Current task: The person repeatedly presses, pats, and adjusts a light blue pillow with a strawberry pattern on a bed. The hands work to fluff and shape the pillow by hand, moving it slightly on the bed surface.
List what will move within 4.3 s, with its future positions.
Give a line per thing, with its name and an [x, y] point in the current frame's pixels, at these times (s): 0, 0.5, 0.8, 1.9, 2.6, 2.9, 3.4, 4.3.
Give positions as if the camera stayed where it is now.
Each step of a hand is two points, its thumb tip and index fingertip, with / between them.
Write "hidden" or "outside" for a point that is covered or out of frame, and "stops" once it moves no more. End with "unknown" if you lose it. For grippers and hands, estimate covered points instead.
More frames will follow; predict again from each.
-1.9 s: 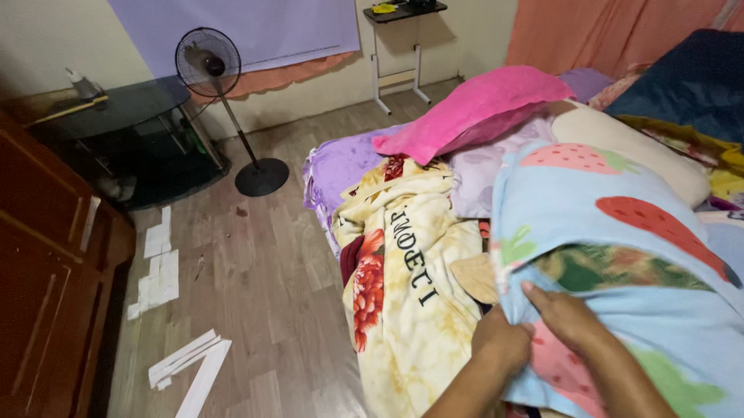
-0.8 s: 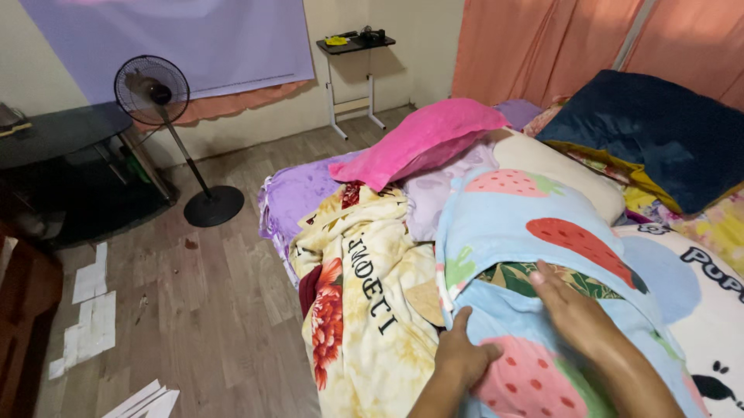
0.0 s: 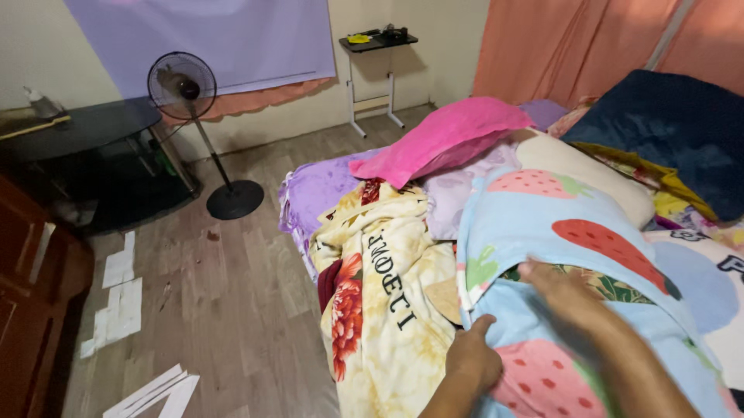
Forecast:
light blue strawberry-pattern pillow: [574, 290] [572, 289] [575, 287] [580, 299] [585, 298] [585, 299] [583, 297] [556, 283]
left hand: [487, 361]/[489, 320] [482, 353]/[488, 318] [485, 357]/[488, 320] [482, 365]/[480, 328] [493, 374]/[484, 332] [495, 377]/[485, 333] [489, 374]/[482, 330] [440, 274]/[438, 257]
right hand: [530, 274]/[531, 269] [524, 276]/[529, 273] [508, 278]/[512, 273] [505, 316]/[514, 307] [542, 291]/[544, 299] [554, 296]/[553, 313] [538, 296]/[557, 287] [558, 295]/[561, 294]

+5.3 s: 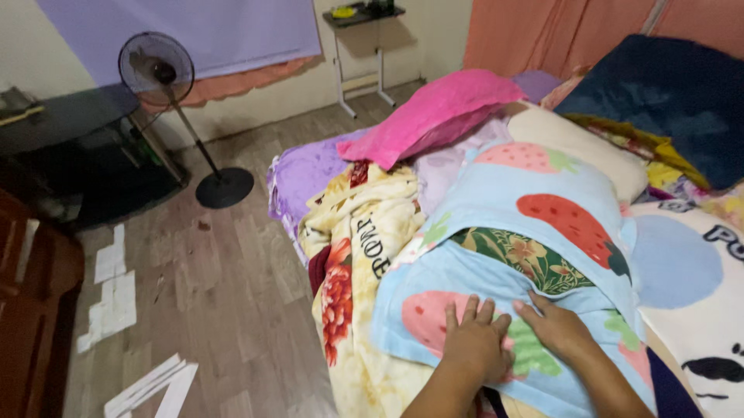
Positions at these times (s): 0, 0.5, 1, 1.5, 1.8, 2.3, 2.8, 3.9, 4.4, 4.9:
left hand: [508, 356]/[506, 315] [501, 346]/[501, 311] [499, 352]/[498, 321] [496, 355]/[493, 323] [492, 354]/[490, 324] [494, 355]/[489, 325] [491, 361]/[487, 327] [575, 380]/[566, 329] [567, 378]/[551, 328] [549, 373]/[538, 326]
right hand: [520, 296]/[529, 295] [518, 284]/[535, 298] [533, 273]/[544, 295] [544, 265]/[549, 272] [524, 284]/[534, 289] [548, 288]/[563, 293] [548, 303]/[571, 294] [591, 297]/[591, 305] [583, 268]/[575, 282] [581, 270]/[570, 287]

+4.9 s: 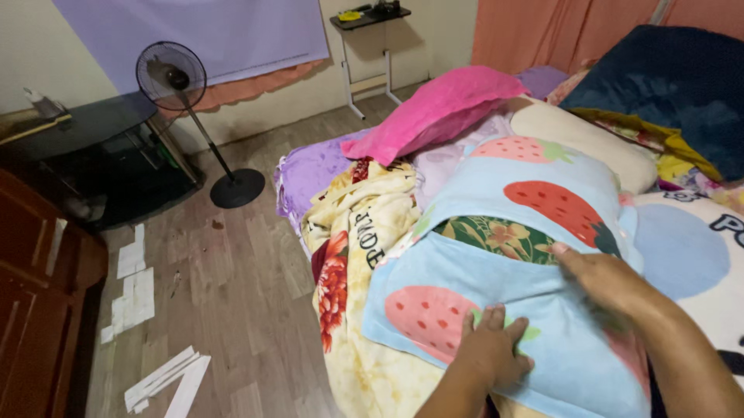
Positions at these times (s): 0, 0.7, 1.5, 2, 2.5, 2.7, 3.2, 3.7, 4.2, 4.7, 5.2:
light blue strawberry-pattern pillow: [515, 252] [522, 255] [515, 242] [508, 239] [508, 236] [510, 237] [506, 240] [509, 253] stops
left hand: [530, 364]/[522, 319] [522, 351]/[512, 302] [540, 317]/[539, 276] [543, 296]/[529, 259] [562, 298]/[542, 258] [549, 289]/[537, 254] [548, 296]/[538, 256] [536, 305]/[513, 257] [574, 317]/[552, 281] [567, 318]/[533, 270] [545, 305]/[526, 252]
right hand: [563, 262]/[556, 281] [533, 271]/[542, 285] [554, 251]/[570, 234] [554, 258]/[575, 233] [579, 257]/[587, 243] [592, 229]/[594, 221] [569, 241]/[586, 233] [537, 273]/[564, 258] [562, 239]/[555, 258] [555, 206]/[557, 224] [544, 224]/[543, 252]

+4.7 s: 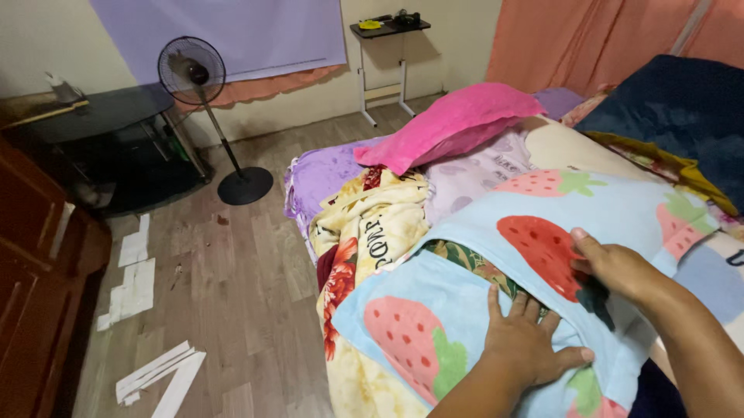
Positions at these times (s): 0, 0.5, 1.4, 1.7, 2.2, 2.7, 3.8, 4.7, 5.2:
light blue strawberry-pattern pillow: [525, 275] [527, 277] [525, 276] [523, 277] [521, 280] [527, 278] [533, 280] [519, 288] [513, 289]
left hand: [592, 357]/[555, 300] [568, 340]/[549, 281] [571, 359]/[552, 292] [579, 345]/[557, 282] [534, 320]/[535, 295] [551, 345]/[555, 304] [578, 351]/[545, 287] [549, 358]/[534, 321] [536, 363]/[530, 326]
right hand: [580, 234]/[579, 252] [565, 251]/[561, 280] [569, 279]/[570, 290] [580, 254]/[583, 257] [566, 316]/[567, 297] [566, 293]/[580, 284] [606, 292]/[620, 283] [555, 305]/[566, 299] [545, 316]/[564, 310]

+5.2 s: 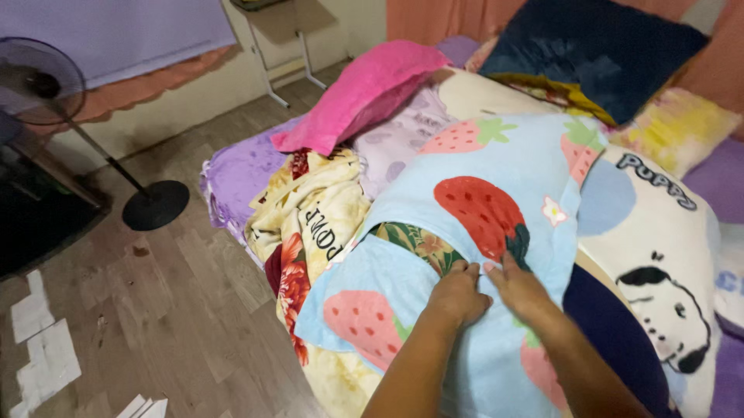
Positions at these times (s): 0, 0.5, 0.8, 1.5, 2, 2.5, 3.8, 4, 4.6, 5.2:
light blue strawberry-pattern pillow: [453, 242] [444, 245] [443, 245] [445, 245] [451, 239] [453, 240] [459, 229] [459, 230] [455, 223] [451, 233]
left hand: [488, 302]/[475, 271] [482, 309]/[471, 273] [480, 307]/[468, 272] [478, 300]/[465, 265] [479, 298]/[463, 260] [481, 299]/[465, 260] [477, 283]/[459, 248] [474, 294]/[459, 262] [460, 263]/[452, 232] [453, 262]/[442, 226]
right hand: [485, 258]/[499, 247] [493, 261]/[509, 259] [532, 218]/[534, 225] [493, 240]/[497, 257] [504, 216]/[502, 226] [506, 212]/[505, 217] [485, 220]/[494, 203] [468, 255]/[479, 233] [473, 215]/[478, 196] [463, 213]/[481, 186]

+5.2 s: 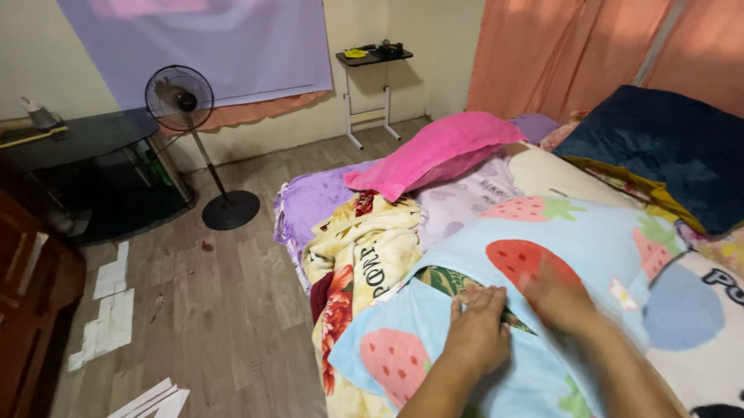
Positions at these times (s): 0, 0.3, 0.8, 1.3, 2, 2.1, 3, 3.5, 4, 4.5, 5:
light blue strawberry-pattern pillow: [508, 297] [517, 295] [513, 297] [512, 304] [522, 301] [519, 303] [518, 298] [515, 301] [516, 300] [517, 301] [523, 301]
left hand: [506, 328]/[501, 288] [500, 332]/[498, 296] [529, 396]/[515, 342] [506, 399]/[508, 344] [521, 391]/[521, 350] [531, 374]/[521, 331] [518, 391]/[511, 343] [515, 380]/[505, 327] [512, 383]/[490, 329] [503, 382]/[483, 331] [505, 389]/[484, 338]
right hand: [523, 281]/[547, 257] [526, 285]/[552, 259] [541, 284]/[557, 268] [532, 352]/[550, 326] [535, 345]/[550, 315] [543, 310]/[546, 296] [552, 268]/[563, 261] [544, 270]/[553, 258] [515, 289]/[533, 274] [495, 310]/[511, 306] [514, 316]/[529, 308]

